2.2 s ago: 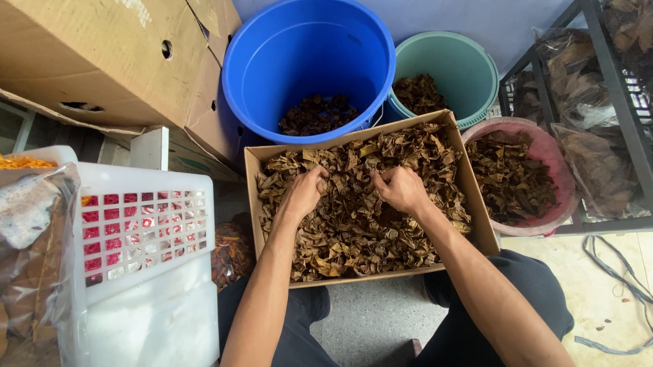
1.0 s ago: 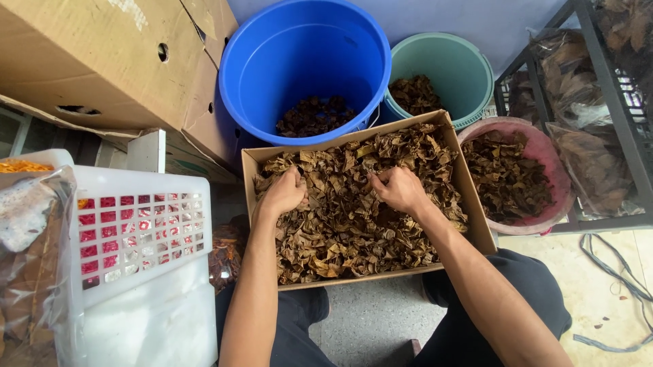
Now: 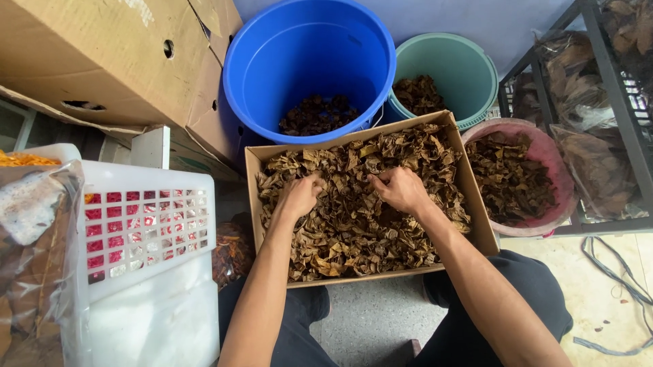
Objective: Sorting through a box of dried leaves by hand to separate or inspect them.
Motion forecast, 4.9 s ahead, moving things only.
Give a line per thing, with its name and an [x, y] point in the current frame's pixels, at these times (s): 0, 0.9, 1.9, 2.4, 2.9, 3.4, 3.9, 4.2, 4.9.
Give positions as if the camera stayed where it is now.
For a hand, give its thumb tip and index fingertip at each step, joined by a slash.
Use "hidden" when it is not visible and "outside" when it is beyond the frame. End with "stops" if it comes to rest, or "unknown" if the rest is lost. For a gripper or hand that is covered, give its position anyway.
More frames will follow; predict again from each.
handful of dried leaf pieces: [318, 183] [315, 182] [307, 168] [320, 182] [323, 184] [323, 190] [320, 181] [313, 174] [321, 187]
handful of dried leaf pieces: [384, 179] [384, 179] [384, 179] [383, 179] [364, 194] [367, 192] [367, 196] [373, 187] [362, 193]
left hand: [321, 190]/[321, 187] [318, 184]/[319, 185] [319, 168]/[317, 183] [326, 183]/[316, 195] [333, 177]/[323, 191] [320, 187]/[329, 190] [327, 174]/[322, 197] [317, 168]/[320, 196] [315, 194]/[326, 176]
right hand: [373, 180]/[393, 198] [373, 178]/[394, 195] [374, 181]/[392, 198] [374, 175]/[387, 204] [362, 202]/[361, 193] [358, 194]/[367, 201] [350, 198]/[376, 209] [364, 182]/[383, 208] [367, 201]/[356, 188]

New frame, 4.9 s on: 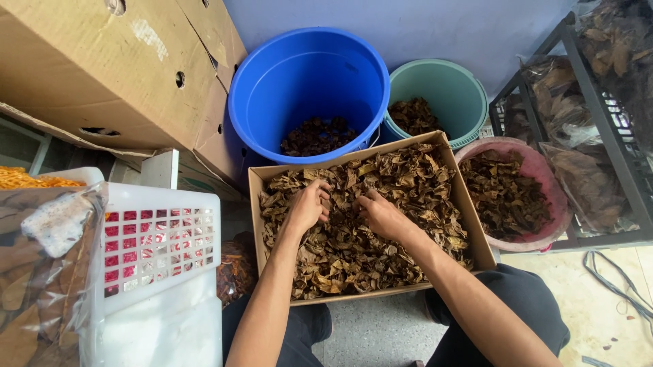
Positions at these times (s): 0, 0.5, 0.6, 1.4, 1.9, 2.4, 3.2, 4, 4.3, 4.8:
handful of dried leaf pieces: [323, 199] [318, 195] [319, 195] [298, 148] hidden hidden hidden hidden hidden hidden
handful of dried leaf pieces: [362, 205] [367, 207] [366, 206] [355, 156] hidden hidden hidden hidden hidden hidden
left hand: [317, 206]/[328, 189] [328, 189]/[318, 207] [329, 192]/[318, 209] [309, 159]/[311, 154] [323, 124]/[320, 85] [325, 164]/[332, 156] [330, 210]/[334, 208] [329, 208]/[333, 206] [328, 207]/[332, 206] [338, 237]/[339, 218]
right hand: [368, 212]/[357, 200] [356, 203]/[378, 224] [357, 203]/[377, 224] [348, 163]/[349, 161] [333, 133]/[325, 105] [375, 191]/[370, 163] [369, 220]/[362, 203] [377, 202]/[375, 188] [378, 197]/[376, 203] [368, 198]/[387, 209]

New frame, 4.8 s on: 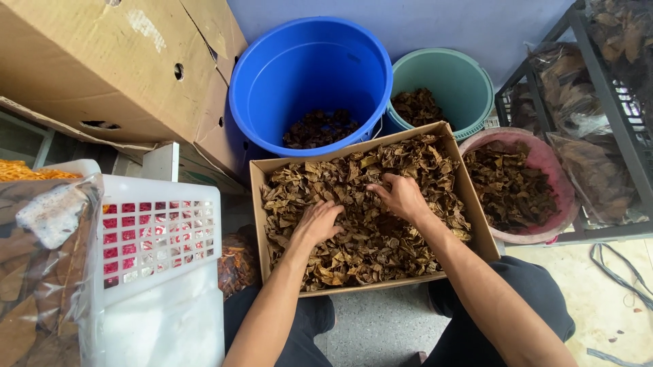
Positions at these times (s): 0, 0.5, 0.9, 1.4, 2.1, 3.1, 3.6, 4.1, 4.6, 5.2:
handful of dried leaf pieces: hidden [333, 203] [339, 217] [335, 201] [331, 201] [333, 196] [332, 199] [333, 195] [332, 197] [338, 202]
handful of dried leaf pieces: [384, 187] [381, 192] [381, 191] [379, 190] [382, 192] [390, 194] [386, 195] [385, 188] [401, 177] [385, 192]
left hand: [339, 229]/[341, 210] [331, 209]/[334, 214] [341, 233]/[341, 222] [332, 206]/[335, 209] [331, 207]/[326, 210] [339, 195]/[337, 200] [335, 209]/[334, 206] [335, 202]/[332, 188] [336, 202]/[328, 211] [334, 210]/[347, 208]
right hand: [369, 189]/[389, 200] [365, 200]/[381, 186] [372, 202]/[378, 189] [373, 195]/[373, 192] [378, 195]/[378, 194] [382, 204]/[386, 193] [378, 209]/[383, 200] [377, 195]/[385, 193] [394, 171]/[402, 200] [377, 198]/[379, 195]

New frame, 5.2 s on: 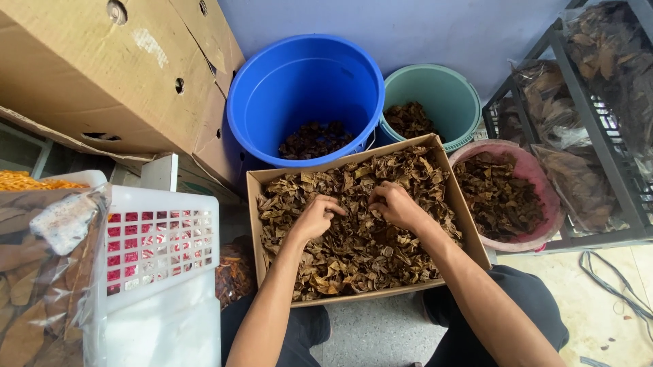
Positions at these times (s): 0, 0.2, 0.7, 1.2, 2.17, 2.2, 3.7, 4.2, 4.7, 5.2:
handful of dried leaf pieces: [333, 210] [329, 206] [326, 204] [324, 197] [317, 198] [315, 198] hidden hidden hidden hidden
left hand: [330, 218]/[342, 216] [328, 207]/[340, 203] [337, 199]/[327, 216] [326, 196]/[330, 206] [323, 197]/[317, 220] [322, 197]/[317, 220] [314, 132]/[309, 98] [327, 163]/[338, 154] [321, 202]/[327, 199] [327, 204]/[332, 203]
right hand: [371, 206]/[372, 203] [373, 203]/[369, 198] [367, 195]/[388, 214] [368, 189]/[375, 198] [362, 200]/[379, 221] [363, 200]/[379, 223] [334, 134]/[321, 101] [360, 182]/[353, 152] [383, 202]/[381, 195] [373, 203]/[366, 189]

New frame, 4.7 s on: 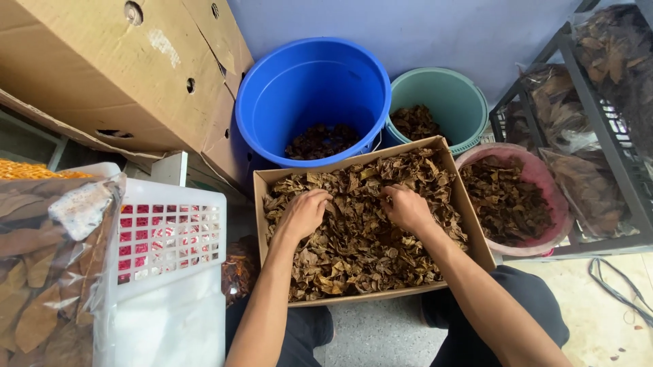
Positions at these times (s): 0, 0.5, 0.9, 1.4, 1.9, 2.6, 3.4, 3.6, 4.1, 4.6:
handful of dried leaf pieces: hidden hidden hidden hidden hidden [332, 217] [337, 208] [339, 213] [334, 202] [337, 200]
left hand: [324, 201]/[330, 199] [330, 203]/[335, 202] [330, 201]/[337, 200] [329, 202]/[338, 201] [328, 203]/[337, 203] [333, 230]/[334, 219] [338, 219]/[343, 206] [337, 224]/[343, 212] [332, 214]/[339, 199] [335, 213]/[343, 199]
right hand: [385, 202]/[384, 195] [375, 203]/[369, 189] [374, 193]/[382, 199] [372, 212]/[373, 191] [382, 195]/[381, 181] [376, 198]/[391, 211] [373, 201]/[384, 213] stops

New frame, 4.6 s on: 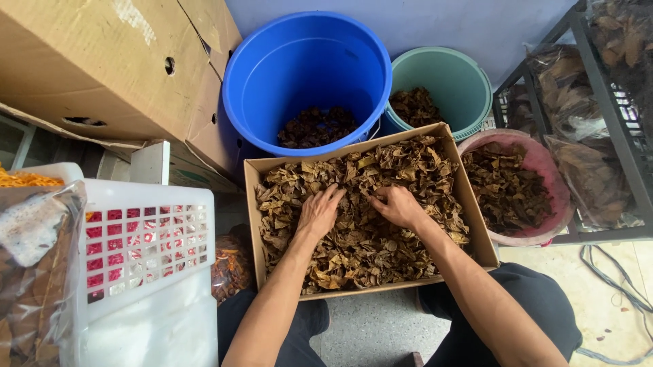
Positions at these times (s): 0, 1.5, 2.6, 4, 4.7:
handful of dried leaf pieces: [335, 196] [328, 200] [329, 183] stops
handful of dried leaf pieces: [379, 197] [385, 190] [362, 199] [358, 196] [369, 181]
left hand: [333, 209]/[342, 195] [334, 209]/[327, 203] [329, 179]/[333, 178] [328, 185]/[335, 186] [330, 196]/[331, 192]
right hand: [374, 201]/[381, 211] [379, 186]/[387, 200] [359, 203]/[358, 200] [351, 203]/[359, 203] [363, 189]/[368, 194]

